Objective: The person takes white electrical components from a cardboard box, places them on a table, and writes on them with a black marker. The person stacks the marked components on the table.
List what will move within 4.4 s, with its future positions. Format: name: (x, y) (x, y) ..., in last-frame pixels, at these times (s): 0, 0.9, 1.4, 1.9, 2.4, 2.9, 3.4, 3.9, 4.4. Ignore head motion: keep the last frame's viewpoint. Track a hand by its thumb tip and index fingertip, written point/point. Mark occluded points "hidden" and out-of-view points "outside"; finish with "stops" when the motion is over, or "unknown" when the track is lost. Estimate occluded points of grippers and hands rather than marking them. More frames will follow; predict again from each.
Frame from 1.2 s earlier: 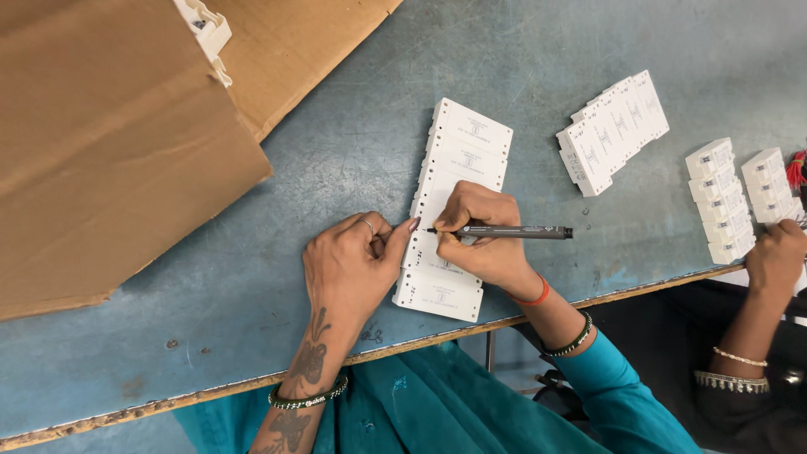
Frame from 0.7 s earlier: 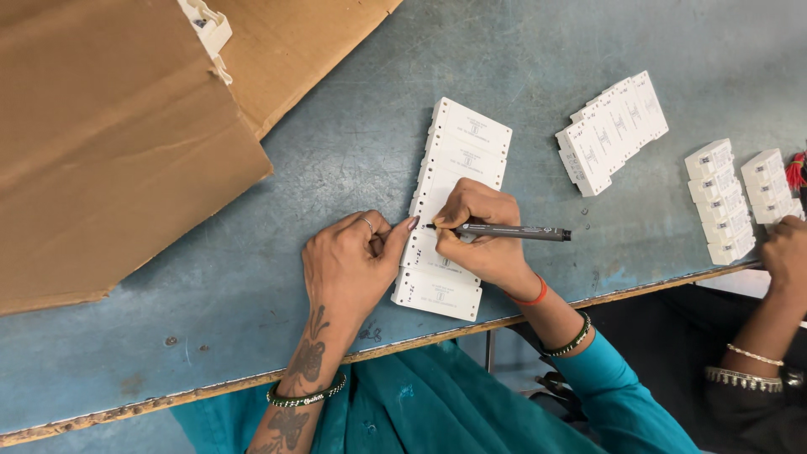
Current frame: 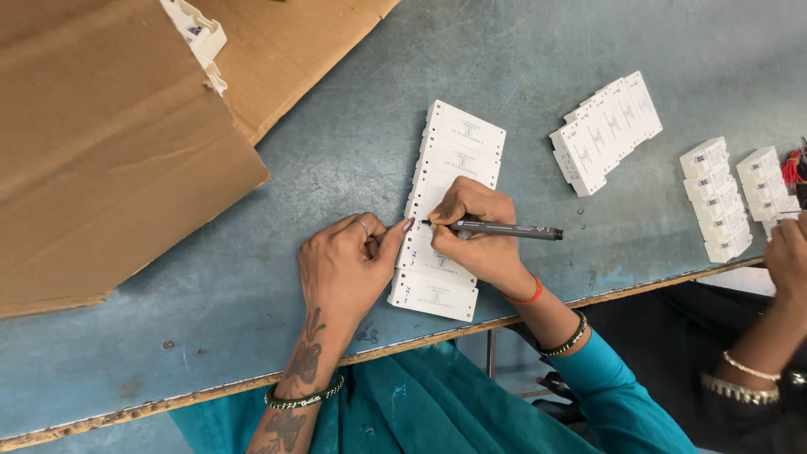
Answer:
black marker pen: (494, 228) (495, 231) (509, 188) (499, 194) (501, 195) (499, 195) (500, 196) (499, 196) (536, 178)
left hand: (404, 224)/(378, 252) (402, 230)/(375, 257) (419, 184)/(394, 201) (420, 178)/(393, 199) (419, 179)/(393, 202) (421, 180)/(394, 204) (422, 180)/(396, 202) (424, 179)/(398, 204) (419, 183)/(394, 205)
right hand: (438, 225)/(446, 224) (440, 228)/(448, 228) (454, 194)/(456, 192) (443, 197)/(452, 197) (446, 195)/(455, 195) (448, 195)/(453, 193) (449, 193)/(459, 193) (449, 192)/(457, 189) (479, 180)/(486, 180)

